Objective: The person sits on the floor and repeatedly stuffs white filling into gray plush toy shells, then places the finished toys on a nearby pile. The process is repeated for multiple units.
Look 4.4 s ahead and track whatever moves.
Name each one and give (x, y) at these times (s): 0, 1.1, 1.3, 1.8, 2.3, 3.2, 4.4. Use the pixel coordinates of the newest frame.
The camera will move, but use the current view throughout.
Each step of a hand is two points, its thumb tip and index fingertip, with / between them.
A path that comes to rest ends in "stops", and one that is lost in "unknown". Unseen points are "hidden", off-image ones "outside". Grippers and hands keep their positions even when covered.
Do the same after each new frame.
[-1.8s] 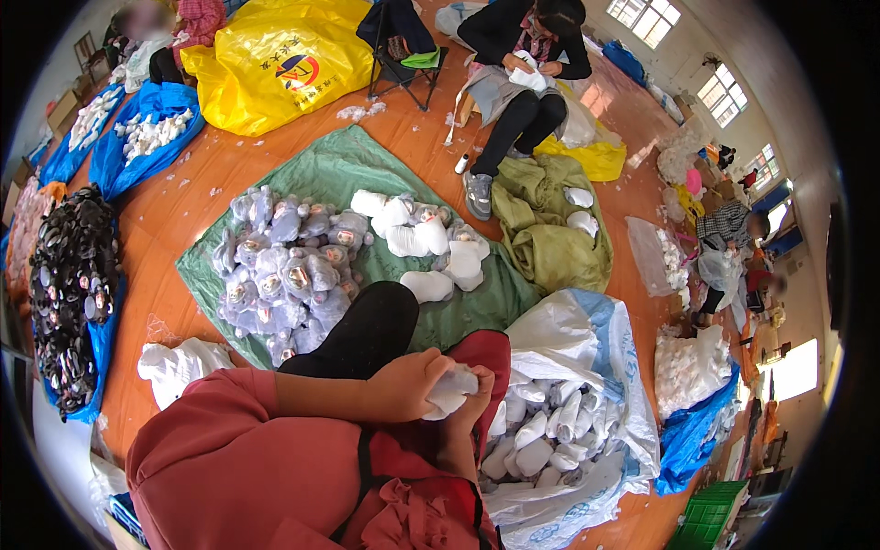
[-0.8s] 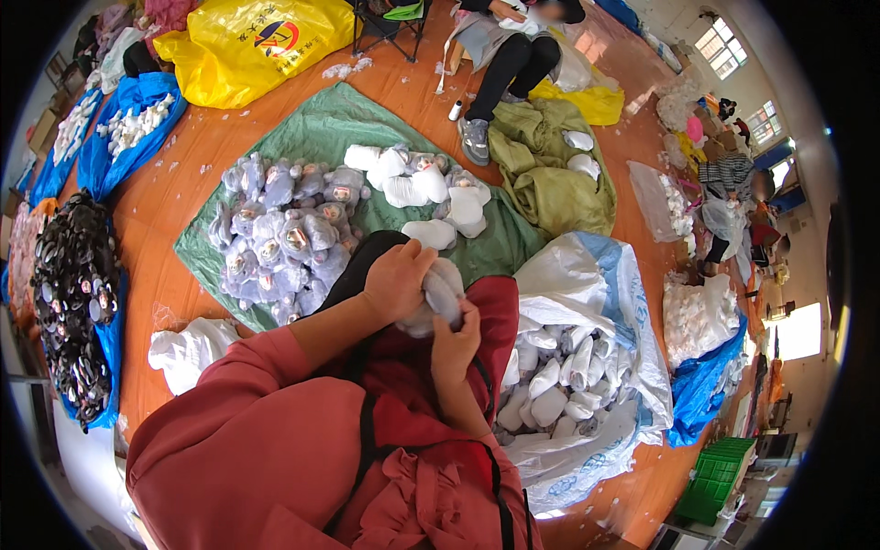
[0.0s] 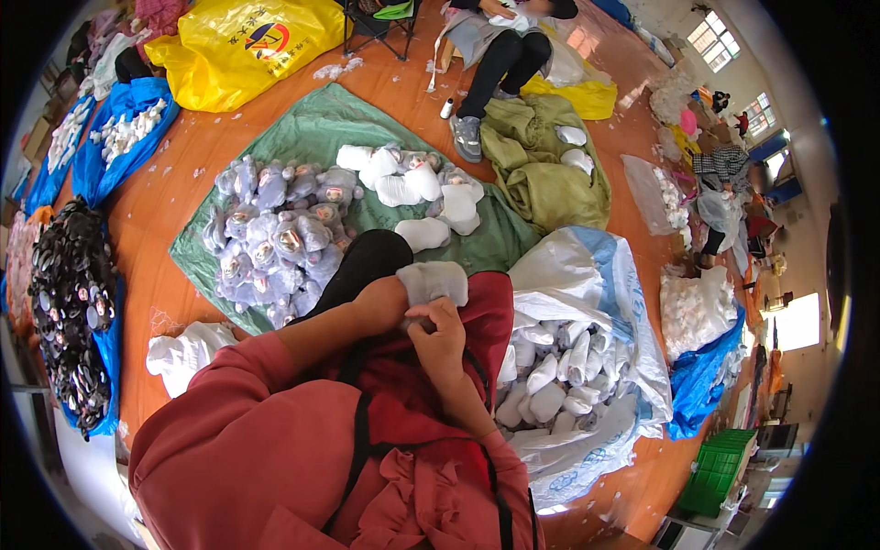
gray plush toy with doll face: (432, 289) (426, 283) (413, 291) (409, 304) (406, 310) (403, 312) (409, 347)
left hand: (410, 311)/(417, 300) (414, 267)/(427, 276) (402, 272)/(420, 275) (410, 313)/(424, 297) (397, 284)/(417, 290) (386, 285)/(408, 291) (402, 340)/(418, 350)
right hand: (417, 323)/(415, 310) (400, 318)/(417, 294) (454, 305)/(458, 292) (435, 310)/(448, 300) (462, 294)/(467, 292) (465, 311)/(465, 321) (461, 310)/(448, 307)

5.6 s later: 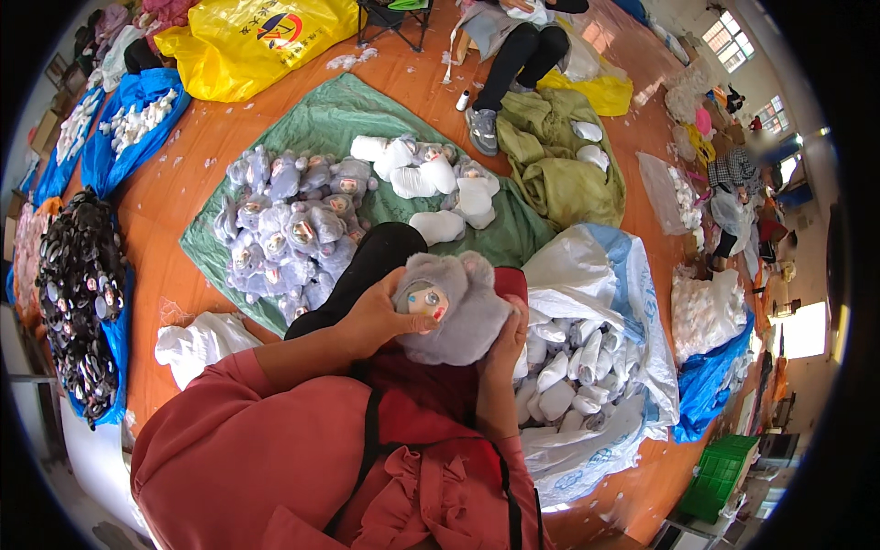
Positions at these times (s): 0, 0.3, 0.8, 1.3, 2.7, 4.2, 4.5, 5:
gray plush toy with doll face: (448, 308) (468, 304) (477, 342) (487, 342) (475, 322) (438, 292) (382, 225) (279, 208)
left hand: (435, 328)/(424, 277) (444, 348)/(444, 298) (445, 362)/(442, 358) (451, 343)/(463, 336) (435, 314)/(437, 304) (412, 295)/(391, 241) (341, 214)/(315, 198) (269, 215)/(254, 211)
right hand: (511, 310)/(504, 298) (492, 311)/(491, 289) (469, 324)/(475, 305) (444, 324)/(464, 295) (512, 317)/(507, 296) (489, 280)/(488, 266) (515, 268)/(514, 258) (542, 318)/(541, 312)

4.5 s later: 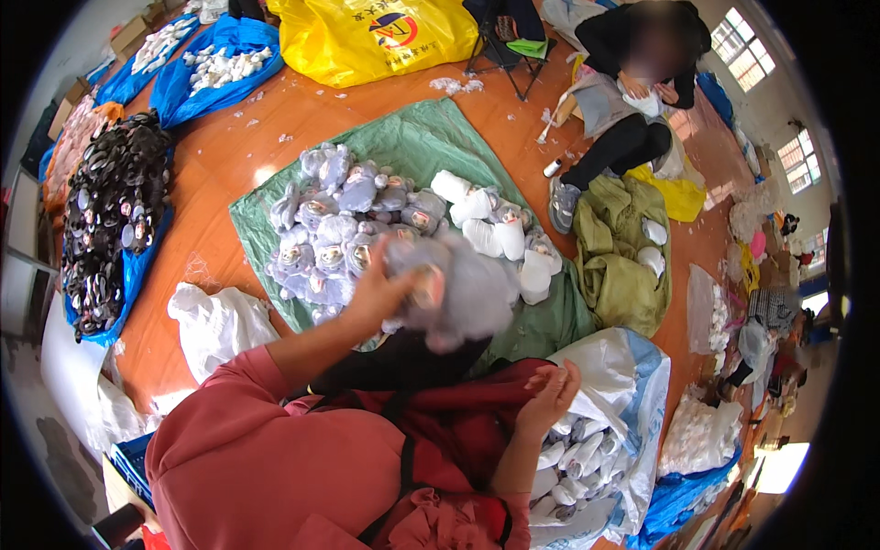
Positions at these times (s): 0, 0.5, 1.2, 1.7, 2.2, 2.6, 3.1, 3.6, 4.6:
gray plush toy with doll face: (451, 290) (340, 215) (333, 217) (333, 217) hidden hidden hidden hidden hidden
inside-out white and gray plush toy: (491, 289) (491, 289) (491, 289) (496, 291) (599, 350) (530, 432) (530, 484) (530, 481) (501, 444)
left hand: (416, 269)/(390, 237) (328, 220)/(313, 209) (450, 283)/(441, 269) (472, 294)/(462, 284) (506, 326)/(524, 315) (494, 380)/(514, 369) (468, 431)/(481, 392) (477, 439)/(485, 407) (481, 401)/(498, 386)
right hand: (560, 371)/(562, 360) (564, 420)/(565, 414) (548, 435)/(550, 429) (547, 443)/(551, 438) (534, 390)/(564, 381) (492, 410)/(517, 387) (488, 414)/(507, 400) (478, 403)/(499, 388) (465, 404)/(477, 385)

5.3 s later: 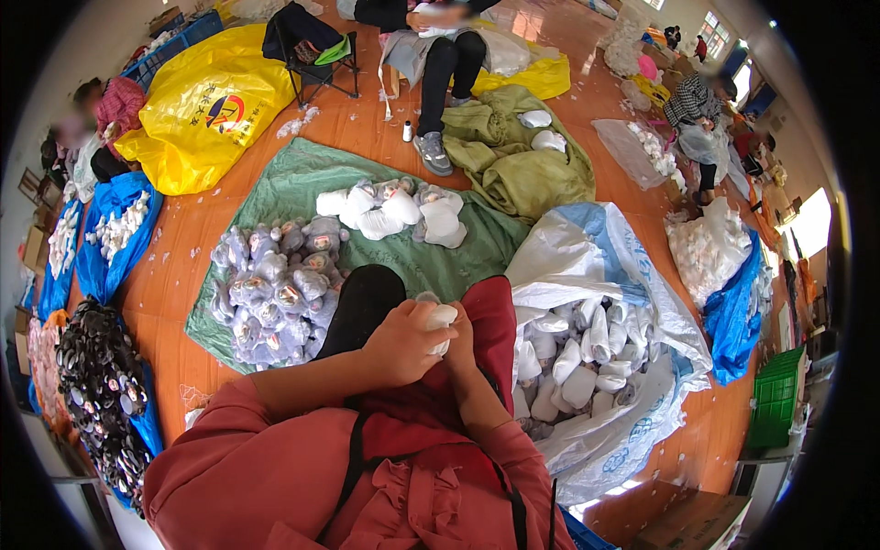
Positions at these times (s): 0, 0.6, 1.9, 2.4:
inside-out white and gray plush toy: (435, 324) (434, 308) (438, 285) (441, 298)
left hand: (438, 355)/(455, 331) (427, 332)/(439, 296) (424, 286)/(420, 265) (433, 317)/(424, 300)
right hand: (430, 316)/(437, 317) (443, 317)/(452, 298) (433, 308)/(443, 281) (440, 316)/(452, 290)

